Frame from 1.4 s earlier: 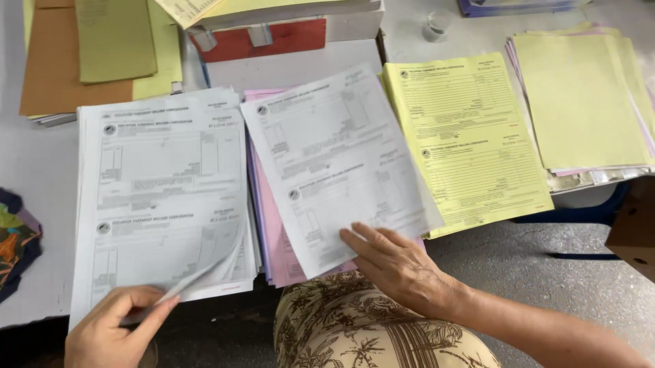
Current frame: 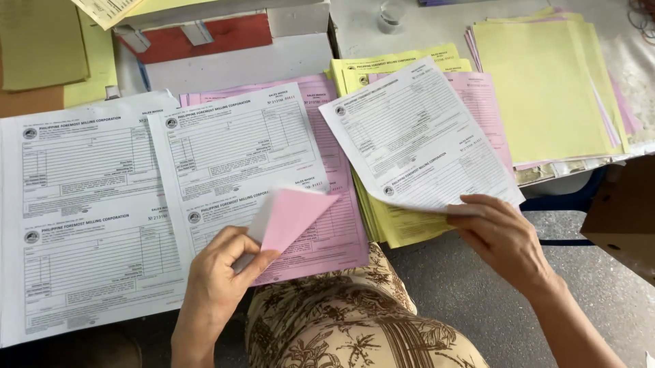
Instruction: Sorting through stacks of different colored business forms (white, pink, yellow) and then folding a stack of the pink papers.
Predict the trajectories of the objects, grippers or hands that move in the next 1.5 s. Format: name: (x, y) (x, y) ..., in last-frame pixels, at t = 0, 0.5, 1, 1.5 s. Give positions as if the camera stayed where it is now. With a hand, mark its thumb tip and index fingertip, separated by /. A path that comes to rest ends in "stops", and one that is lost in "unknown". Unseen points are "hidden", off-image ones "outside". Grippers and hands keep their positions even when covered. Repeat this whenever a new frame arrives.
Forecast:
white printed form: (420, 141) (413, 123) (415, 124) (352, 94)
white printed form: (235, 169) (262, 122) (278, 138) (362, 169)
pink printed form: (477, 114) (483, 126) (490, 134) (335, 193)
pink printed form: (295, 213) (278, 175) (334, 161) (387, 124)
yellow printed form: (407, 220) (404, 191) (399, 195) (464, 153)
left hand: (274, 256)/(260, 260) (290, 230)/(297, 209) (360, 228)/(345, 174) (379, 248)/(380, 246)
right hand: (460, 235)/(457, 226) (448, 220)/(462, 218) (443, 216)/(449, 209) (404, 243)/(389, 214)

